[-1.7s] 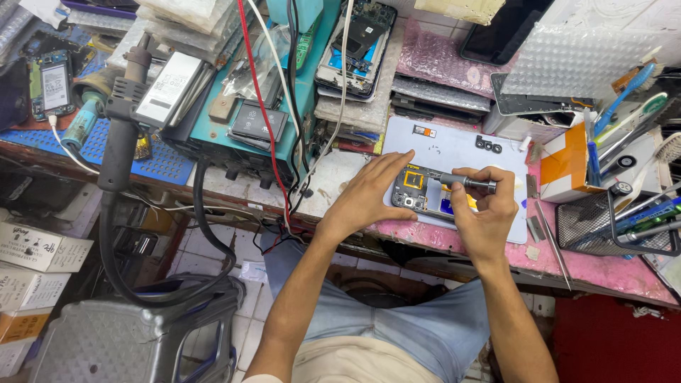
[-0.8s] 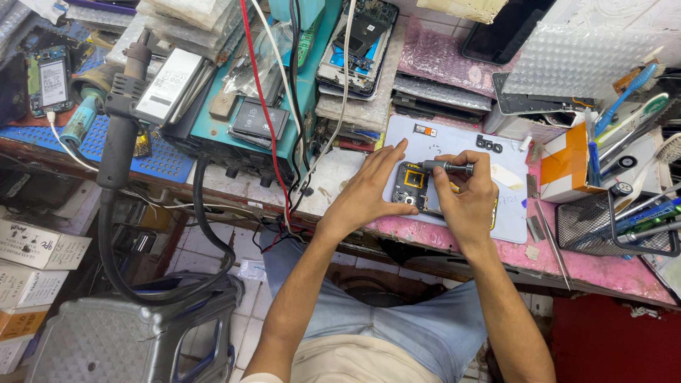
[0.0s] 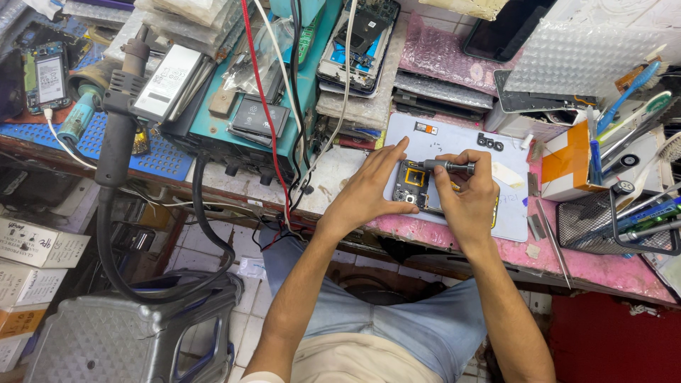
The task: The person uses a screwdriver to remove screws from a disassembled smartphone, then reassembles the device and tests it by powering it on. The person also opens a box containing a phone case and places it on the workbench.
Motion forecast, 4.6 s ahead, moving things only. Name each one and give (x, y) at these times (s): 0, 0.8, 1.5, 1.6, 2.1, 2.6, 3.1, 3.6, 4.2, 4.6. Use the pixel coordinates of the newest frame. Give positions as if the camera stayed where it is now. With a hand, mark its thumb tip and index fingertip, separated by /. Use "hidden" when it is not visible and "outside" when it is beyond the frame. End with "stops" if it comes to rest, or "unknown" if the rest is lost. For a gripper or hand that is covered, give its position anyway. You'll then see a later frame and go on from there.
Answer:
grey precision screwdriver: (447, 166) (412, 149) (415, 149) (414, 150) (419, 146) (418, 144) (466, 149) (470, 149) (476, 177) (474, 179)
right hand: (440, 167)/(456, 162) (406, 139)/(411, 122) (409, 134)/(421, 132) (410, 133)/(421, 128) (418, 129)/(426, 124) (405, 145)/(423, 129) (457, 146)/(475, 142) (461, 145)/(482, 140) (472, 170)/(497, 162) (468, 172)/(492, 163)

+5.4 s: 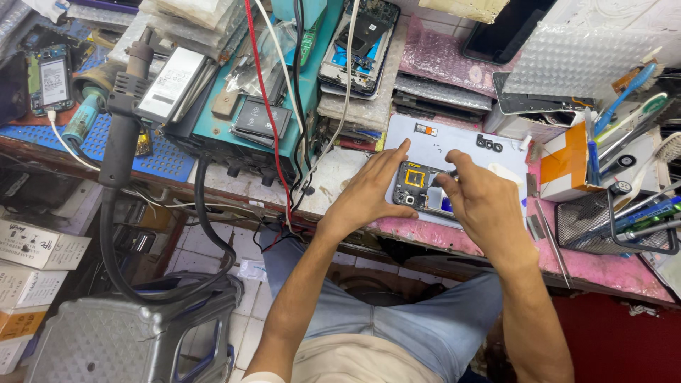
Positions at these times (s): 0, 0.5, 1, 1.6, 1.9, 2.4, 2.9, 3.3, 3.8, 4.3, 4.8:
grey precision screwdriver: (449, 176) (441, 175) (442, 168) (441, 170) (442, 172) (440, 174) (525, 173) (558, 190) (564, 183) (528, 184) (496, 185)
black camera lens cover: (490, 144) (490, 144) (490, 144) (490, 144) (490, 144) (490, 144) (490, 144) (490, 144) (500, 148) (510, 153) (489, 159)
left hand: (415, 219)/(406, 139) (414, 218)/(404, 138) (414, 216)/(404, 137) (412, 215)/(403, 137) (413, 216)/(404, 138) (414, 218)/(411, 143) (416, 219)/(422, 176) (435, 195)/(438, 169) (485, 145)/(487, 145) (496, 158)/(498, 152) (478, 166)/(479, 167)
right hand: (440, 178)/(449, 158) (431, 188)/(430, 164) (427, 176)/(442, 147) (426, 180)/(434, 154) (432, 183)/(441, 159) (430, 182)/(440, 159) (504, 169)/(595, 159) (543, 192)/(617, 188) (544, 181)/(612, 176) (501, 168)/(516, 159) (478, 172)/(496, 151)

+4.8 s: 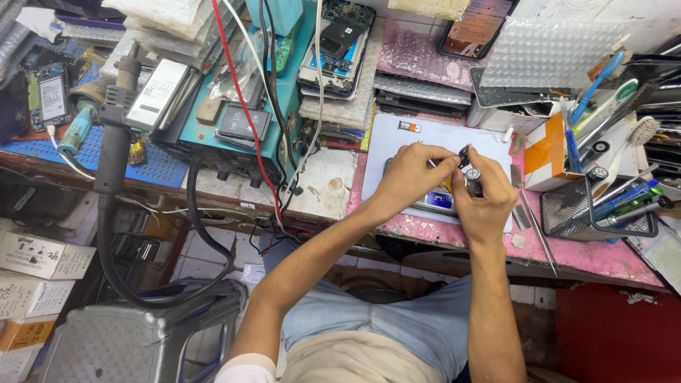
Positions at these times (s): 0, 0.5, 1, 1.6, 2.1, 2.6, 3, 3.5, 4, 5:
grey precision screwdriver: (473, 181) (420, 203) (407, 208) (415, 203) (413, 177) (426, 188) (417, 216) (403, 222) (494, 182) (458, 149)
black camera lens cover: (464, 155) (393, 193) (389, 197) (388, 197) (378, 184) (388, 195) (397, 198) stops
left hand: (456, 162)/(458, 164) (369, 192)/(374, 178) (375, 208)/(379, 192) (376, 208)/(379, 187) (368, 192)/(370, 172) (373, 199)/(375, 187) (380, 208)/(387, 196) (386, 206)/(388, 190) (383, 201)/(382, 186) (381, 199)/(381, 188)
right hand: (456, 169)/(471, 147) (414, 209)/(407, 188) (411, 214)/(396, 197) (409, 208)/(398, 189) (392, 183)/(387, 175) (401, 197)/(397, 189) (418, 223)/(410, 198) (411, 227)/(402, 199) (492, 179)/(519, 144) (456, 149)/(470, 141)

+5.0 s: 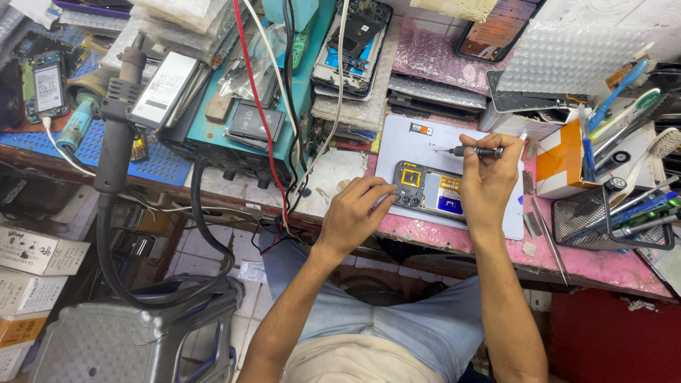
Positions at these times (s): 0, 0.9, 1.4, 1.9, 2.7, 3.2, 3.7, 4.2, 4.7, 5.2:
grey precision screwdriver: (472, 151) (547, 215) (544, 218) (541, 219) (542, 220) (523, 197) (526, 195) (527, 187) (520, 194) (520, 195)
left hand: (392, 201)/(393, 189) (393, 200)/(392, 185) (393, 200)/(392, 185) (393, 200)/(392, 186) (392, 199)/(391, 185) (392, 200)/(392, 186) (401, 211)/(400, 181) stops
right hand: (470, 151)/(486, 143) (541, 212)/(570, 217) (538, 216)/(567, 220) (536, 215)/(565, 222) (535, 217)/(562, 224) (524, 184)/(543, 179) (513, 191)/(533, 175) (500, 187)/(535, 176) (531, 178)/(535, 178) (534, 179)/(539, 164)

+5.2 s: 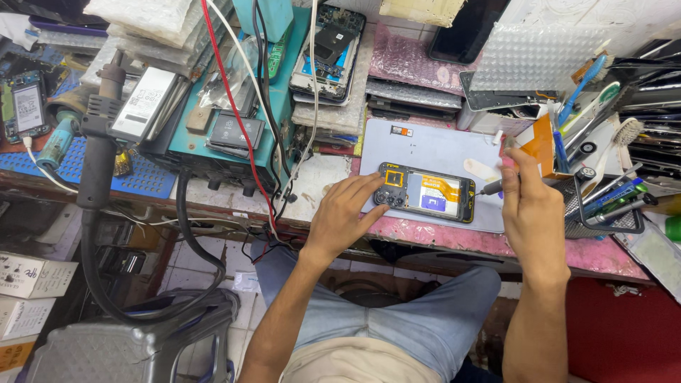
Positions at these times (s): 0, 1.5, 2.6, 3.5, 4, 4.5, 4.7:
grey precision screwdriver: (495, 187) (518, 175) (444, 148) (517, 209) stops
left hand: (385, 210)/(381, 180) (388, 212)/(381, 168) (390, 212)/(382, 147) (392, 213)/(385, 150) stops
right hand: (507, 171)/(511, 157) (500, 174)/(544, 166) (435, 146)/(455, 140) (522, 194)/(539, 194) stops

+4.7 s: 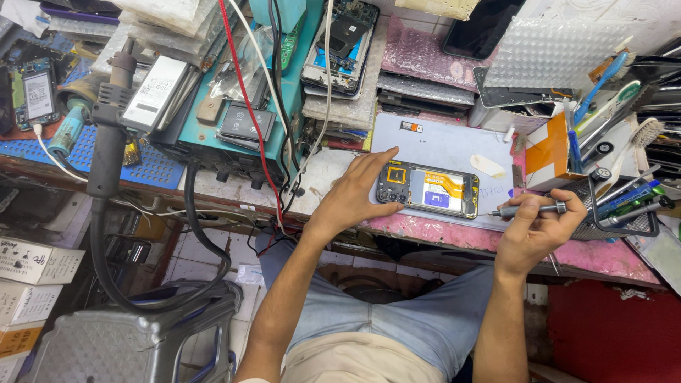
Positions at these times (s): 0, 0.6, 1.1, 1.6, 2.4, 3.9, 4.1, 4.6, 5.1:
grey precision screwdriver: (528, 210) (521, 208) (502, 214) (499, 214) (516, 201) (514, 195) (514, 195) (504, 186) (492, 162)
right hand: (533, 197)/(549, 197) (513, 198)/(534, 197) (512, 196)/(517, 190) (504, 206)/(515, 188) (501, 199)/(531, 184) (501, 194)/(526, 181) (501, 195)/(526, 181) (491, 190)/(515, 170) (477, 161)/(501, 152)

